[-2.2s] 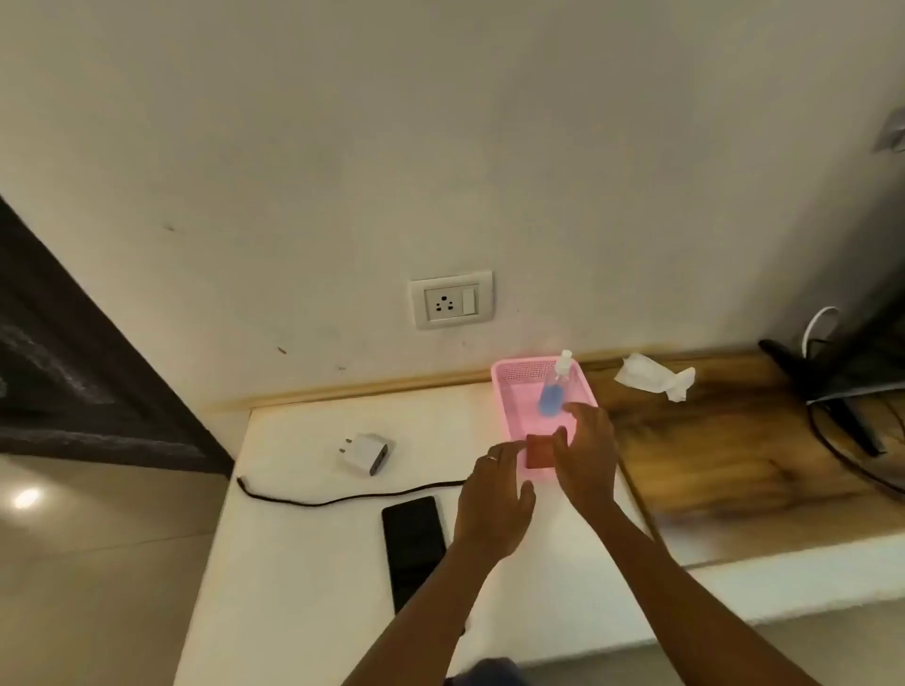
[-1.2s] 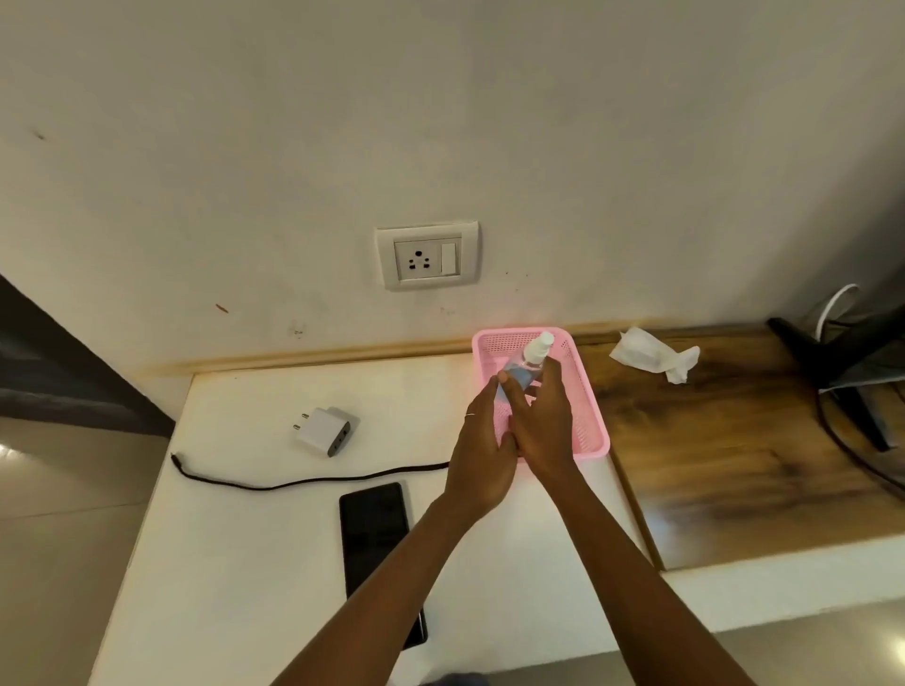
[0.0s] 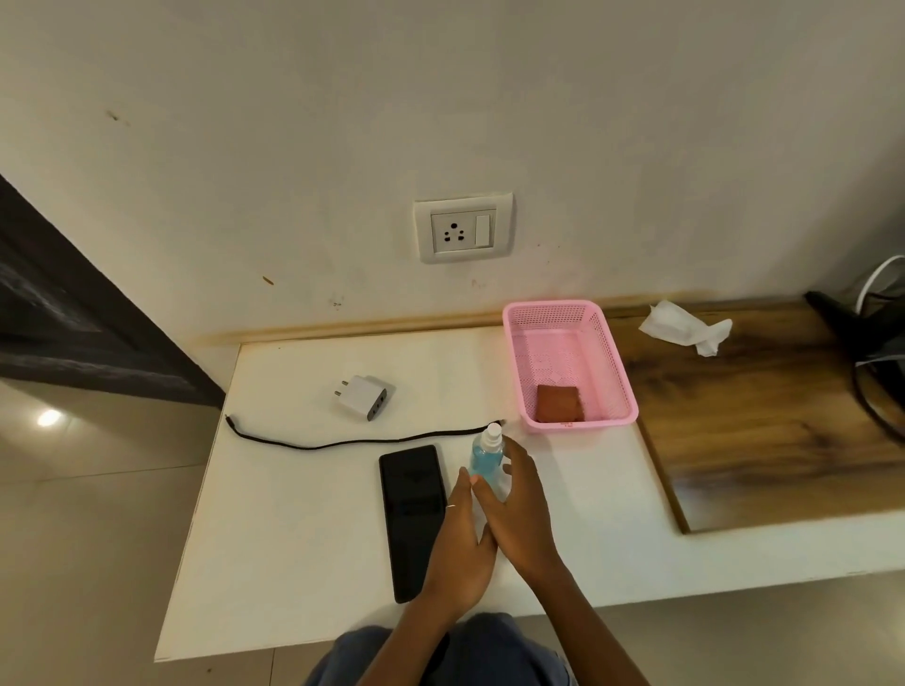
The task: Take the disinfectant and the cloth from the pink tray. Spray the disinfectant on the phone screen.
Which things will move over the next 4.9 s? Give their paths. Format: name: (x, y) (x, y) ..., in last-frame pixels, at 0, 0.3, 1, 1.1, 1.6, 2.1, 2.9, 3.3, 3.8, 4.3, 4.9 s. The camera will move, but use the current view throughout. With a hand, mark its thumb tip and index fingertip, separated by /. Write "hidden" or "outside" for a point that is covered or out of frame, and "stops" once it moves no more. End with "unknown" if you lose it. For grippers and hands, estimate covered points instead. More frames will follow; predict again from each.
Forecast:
folded orange cloth: (559, 403) (559, 403) (555, 402) (552, 403) (562, 412) (524, 531) (504, 534) (506, 542) stops
black smartphone: (416, 519) (416, 519) (416, 519) (416, 519) (416, 519) (416, 519) (416, 519) (417, 523) (413, 528) (370, 583) (335, 597)
left hand: (506, 509)/(478, 468) (526, 517)/(507, 487) (582, 465)/(559, 407) (582, 465)/(561, 408) (569, 478)/(538, 430) (497, 520)/(493, 512) (445, 510)/(455, 501) (385, 531)/(367, 508) (404, 541)/(399, 518) (383, 571)/(397, 550) (345, 581)/(367, 551)
right hand: (470, 464)/(497, 446) (546, 449)/(560, 430) (551, 385)/(569, 383) (548, 387)/(570, 389) (577, 395)/(585, 393) (535, 512)/(540, 494) (520, 512)/(515, 508) (448, 522)/(458, 497) (414, 544)/(439, 508) (380, 602)/(407, 553) (467, 470)/(498, 438)

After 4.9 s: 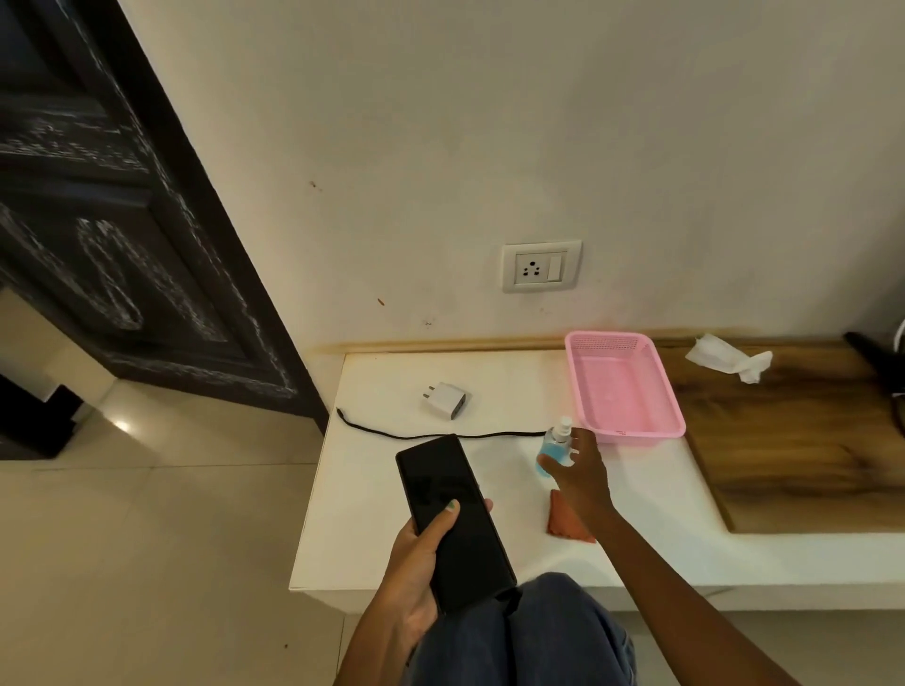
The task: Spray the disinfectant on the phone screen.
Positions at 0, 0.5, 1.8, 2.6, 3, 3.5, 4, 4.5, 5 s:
small spray bottle of blue disinfectant: (556, 447) (569, 456) (529, 553) (621, 595) outside (657, 643) (568, 500) (542, 463) (541, 464)
black smartphone: (455, 522) (447, 531) (463, 565) (446, 564) (447, 556) (443, 550) (450, 535) (461, 517) (465, 518)
left hand: (465, 509)/(473, 497) (462, 518)/(468, 503) (413, 505)/(461, 524) (386, 510)/(471, 529) (390, 502)/(474, 521) (388, 495)/(469, 518) (401, 487)/(475, 505) (419, 475)/(483, 491) (424, 477)/(486, 495)
right hand: (540, 456)/(564, 434) (571, 458)/(587, 424) (494, 553)/(497, 470) (583, 579)/(602, 487) (554, 652)/(555, 570) (589, 597)/(631, 514) (553, 491)/(586, 437) (531, 457)/(547, 436) (538, 476)/(557, 437)

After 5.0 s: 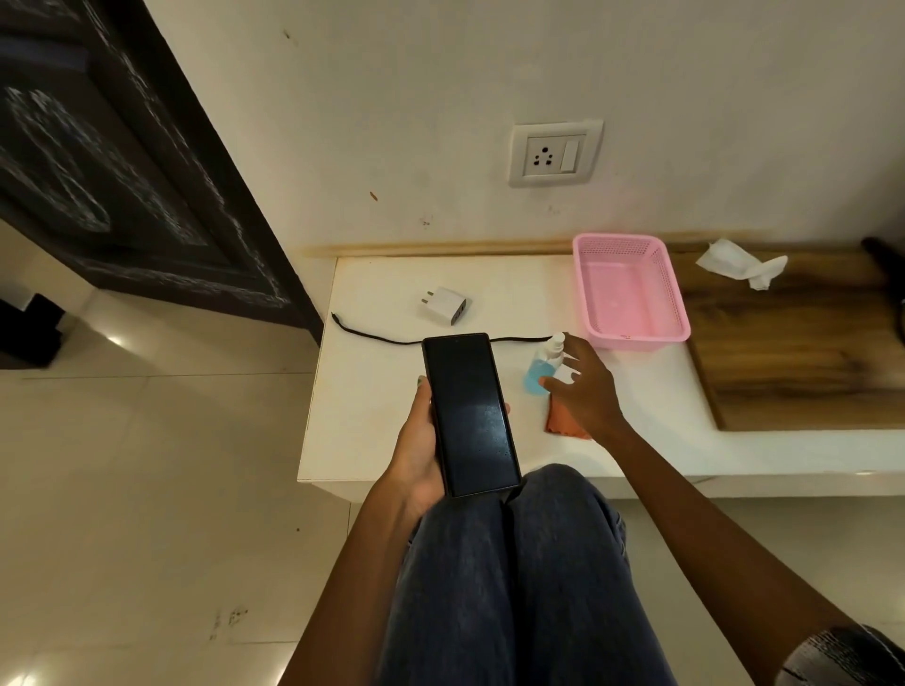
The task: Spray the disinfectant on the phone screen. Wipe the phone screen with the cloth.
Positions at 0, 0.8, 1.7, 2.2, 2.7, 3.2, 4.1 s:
folded orange cloth: (567, 419) (564, 424) (630, 501) (648, 454) (595, 463) (594, 416) (565, 433)
black smartphone: (471, 414) (462, 424) (469, 474) (519, 519) (533, 544) (536, 538) (535, 534)
left hand: (430, 376)/(492, 393) (412, 388)/(484, 389) (412, 429)/(501, 425) (449, 452)/(557, 451) (457, 465)/(559, 475) (459, 464)/(558, 463) (465, 459)/(561, 464)
right hand: (541, 378)/(562, 340) (570, 425)/(580, 422) (633, 457)/(646, 442) (634, 430)/(645, 390) (576, 428)/(578, 386) (573, 441)/(591, 386) (564, 467)/(566, 416)

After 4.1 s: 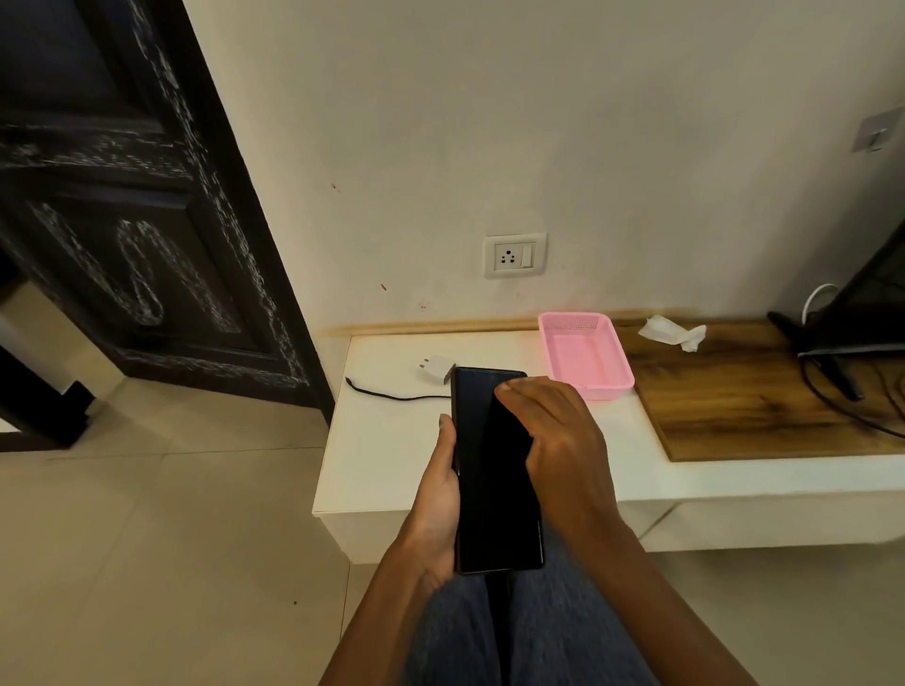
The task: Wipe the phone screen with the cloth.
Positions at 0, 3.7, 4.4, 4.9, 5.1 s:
folded orange cloth: (506, 385) (495, 403) (512, 418) (497, 412) (492, 407)
left hand: (450, 415)/(514, 427) (472, 413)/(542, 439) (459, 409)/(524, 425) (457, 409)/(517, 422) (451, 408)/(512, 419)
right hand: (518, 433)/(513, 390) (540, 470)/(526, 413) (484, 490)/(481, 459) (497, 465)/(491, 419) (506, 460)/(491, 412)

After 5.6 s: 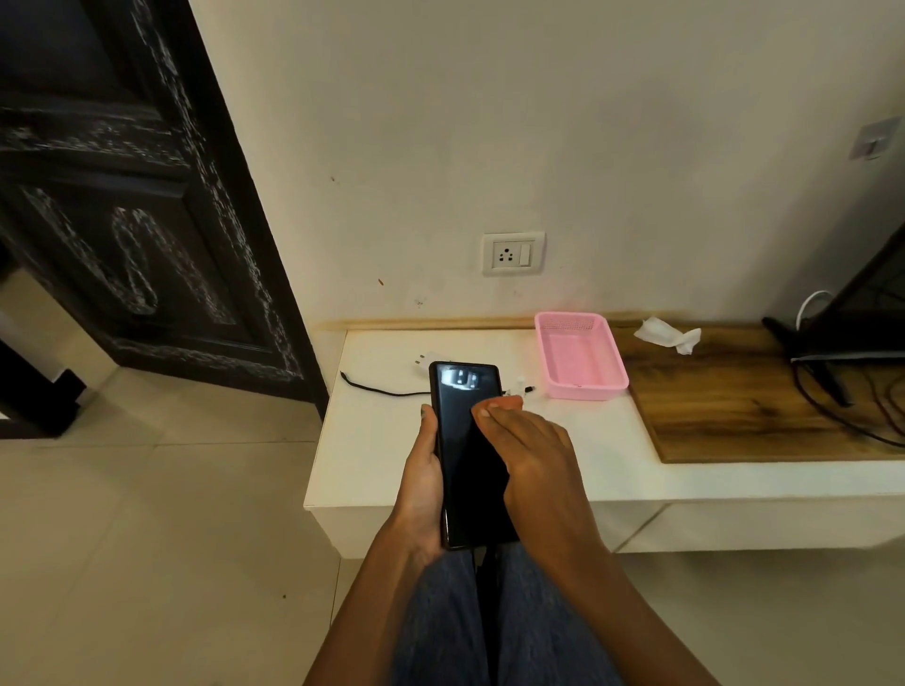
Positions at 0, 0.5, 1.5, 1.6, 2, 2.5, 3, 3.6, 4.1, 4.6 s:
folded orange cloth: (498, 406) (508, 408) (498, 415) (503, 395) (511, 423) (511, 423) (518, 424) (515, 412) stops
left hand: (432, 406)/(493, 411) (430, 402)/(493, 410) (427, 406)/(493, 419) (431, 406)/(494, 420) (421, 410)/(486, 426) (417, 410)/(480, 427) (426, 406)/(489, 422) (431, 396)/(491, 417) stops
right hand: (505, 453)/(486, 412) (519, 462)/(497, 418) (519, 472)/(497, 421) (517, 447)/(500, 399) (513, 479)/(493, 433) (509, 485)/(493, 433) (530, 460)/(506, 425) (530, 472)/(498, 418) (536, 483)/(498, 424) (523, 484)/(490, 428)

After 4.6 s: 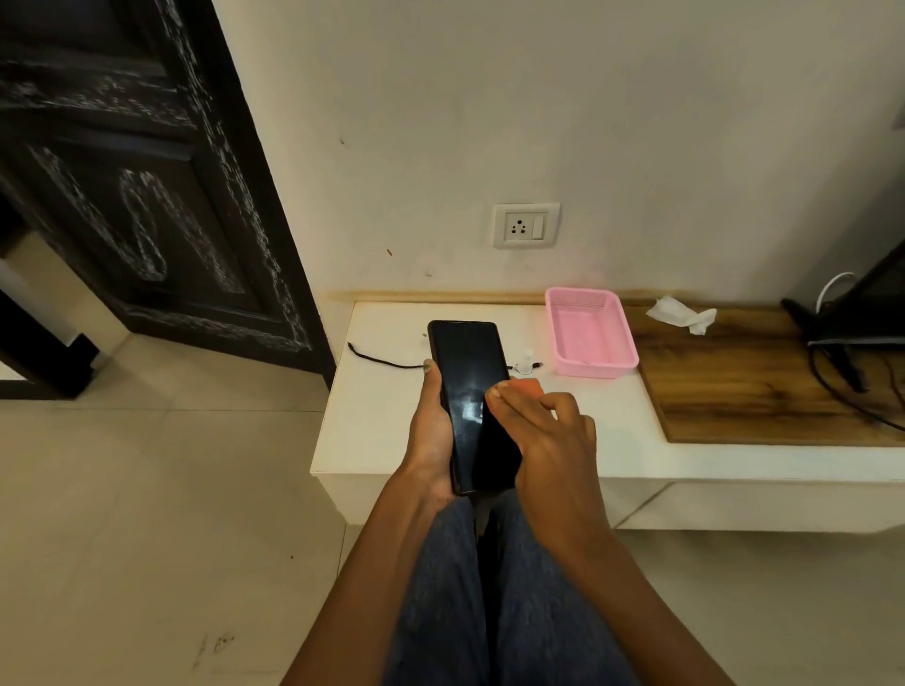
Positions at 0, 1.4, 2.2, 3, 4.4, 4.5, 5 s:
folded orange cloth: (519, 389) (494, 380) (487, 383) (482, 418) (481, 418) (475, 420) (492, 437)
black smartphone: (475, 407) (478, 409) (481, 419) (472, 414) (458, 417) (451, 418) (437, 424)
left hand: (435, 362)/(504, 386) (440, 362)/(506, 384) (457, 374)/(508, 388) (435, 373)/(501, 398) (419, 377)/(492, 393) (412, 377)/(485, 392) (395, 383)/(468, 391)
right hand: (528, 455)/(497, 398) (489, 434)/(475, 398) (542, 475)/(560, 434) (472, 483)/(450, 439) (466, 470)/(459, 434) (471, 484)/(459, 440) (492, 488)/(473, 456)

